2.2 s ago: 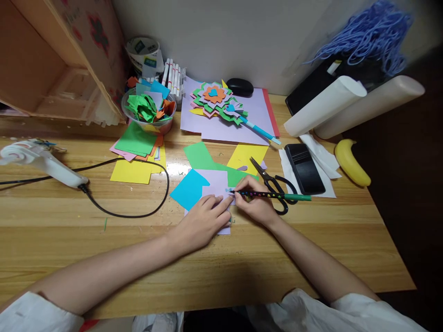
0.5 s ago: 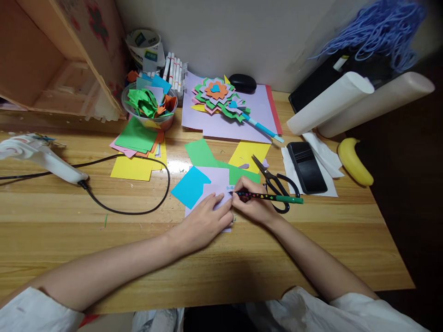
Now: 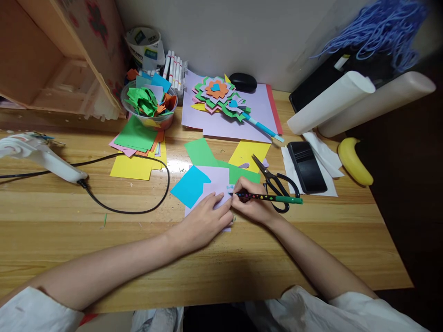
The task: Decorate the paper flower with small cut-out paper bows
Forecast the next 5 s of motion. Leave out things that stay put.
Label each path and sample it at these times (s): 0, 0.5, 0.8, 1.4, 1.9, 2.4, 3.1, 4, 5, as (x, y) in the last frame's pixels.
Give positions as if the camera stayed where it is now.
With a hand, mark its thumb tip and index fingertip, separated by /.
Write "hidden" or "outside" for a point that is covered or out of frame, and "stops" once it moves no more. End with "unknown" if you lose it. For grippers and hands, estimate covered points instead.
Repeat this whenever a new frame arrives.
black and green patterned marker: (266, 197) (267, 198) (266, 199) (273, 189) (271, 191) (270, 190) (271, 190) (270, 188) (281, 197)
right hand: (235, 196)/(239, 197) (236, 196)/(240, 198) (235, 197)/(239, 197) (235, 184)/(245, 195) (236, 184)/(247, 195) (236, 186)/(248, 197) (235, 185)/(245, 197) (235, 185)/(246, 197) (254, 180)/(250, 175)

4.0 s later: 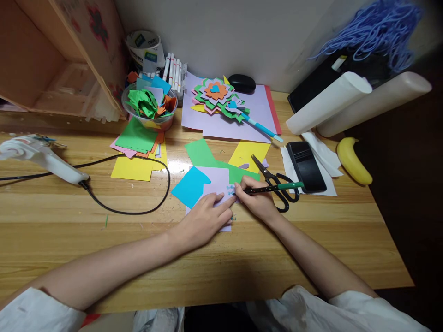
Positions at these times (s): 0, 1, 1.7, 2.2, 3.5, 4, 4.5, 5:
black and green patterned marker: (270, 188) (281, 196) (254, 206) (274, 202) (268, 200) (266, 202) (266, 199) (270, 197)
small lilac paper cut-out with drawn bows: (219, 192) (218, 194) (224, 205) (217, 206) stops
left hand: (229, 222)/(224, 218) (231, 222)/(228, 215) (236, 233)/(233, 223) (236, 238)/(231, 226) (235, 237)/(228, 228) stops
right hand: (235, 185)/(246, 197) (253, 180)/(250, 175) (240, 195)/(242, 188) (254, 185)/(241, 177) (235, 204)/(232, 202) (233, 205)/(230, 203) (235, 206)/(232, 205) (236, 203)/(234, 201)

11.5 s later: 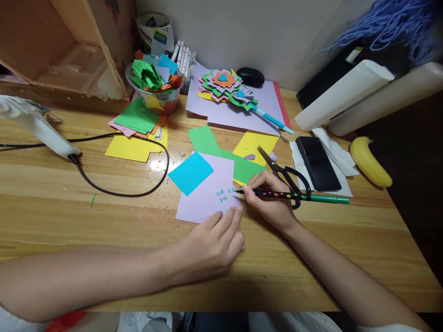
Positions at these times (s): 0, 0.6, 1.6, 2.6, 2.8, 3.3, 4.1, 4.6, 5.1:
black and green patterned marker: (291, 196) (283, 199) (281, 199) (282, 196) (285, 194) (283, 195) stops
right hand: (243, 188)/(251, 193) (238, 200)/(240, 199) (239, 202)/(242, 203) (239, 199)/(242, 200) (240, 198)/(242, 197) (234, 193)/(244, 201) stops

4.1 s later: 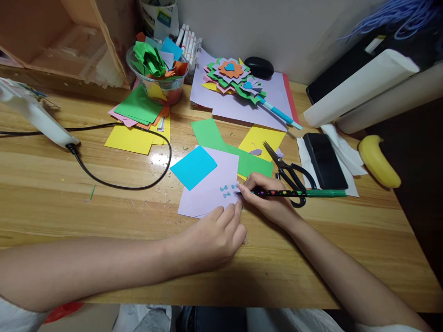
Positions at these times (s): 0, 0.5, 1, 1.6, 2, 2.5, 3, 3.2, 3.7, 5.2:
black and green patterned marker: (289, 193) (288, 193) (288, 193) (289, 192) (293, 190) (294, 193) (293, 190) (292, 191) (293, 192) (297, 180)
right hand: (239, 188)/(250, 198) (238, 189)/(249, 198) (238, 189)/(249, 198) (239, 187)/(250, 197) (241, 185)/(253, 197) (242, 185)/(256, 197) (241, 186)/(256, 198) (241, 187)/(252, 198) (242, 186)/(254, 197) (249, 183)/(245, 182)

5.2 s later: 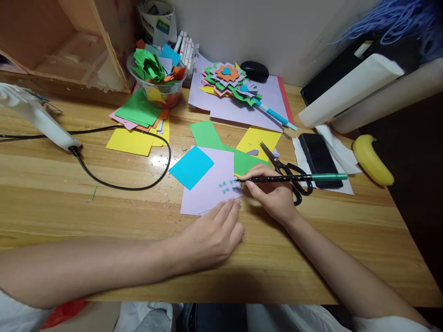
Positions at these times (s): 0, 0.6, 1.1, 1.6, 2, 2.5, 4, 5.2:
black and green patterned marker: (291, 178) (277, 192) (275, 192) (274, 188) (276, 184) (276, 186) (275, 185) (280, 186)
right hand: (246, 182)/(243, 181) (237, 200)/(235, 199) (236, 200)/(234, 199) (238, 202)/(236, 200) (238, 199)/(237, 197) (238, 200)/(236, 198) (238, 200)/(236, 197) (240, 196)/(240, 197)

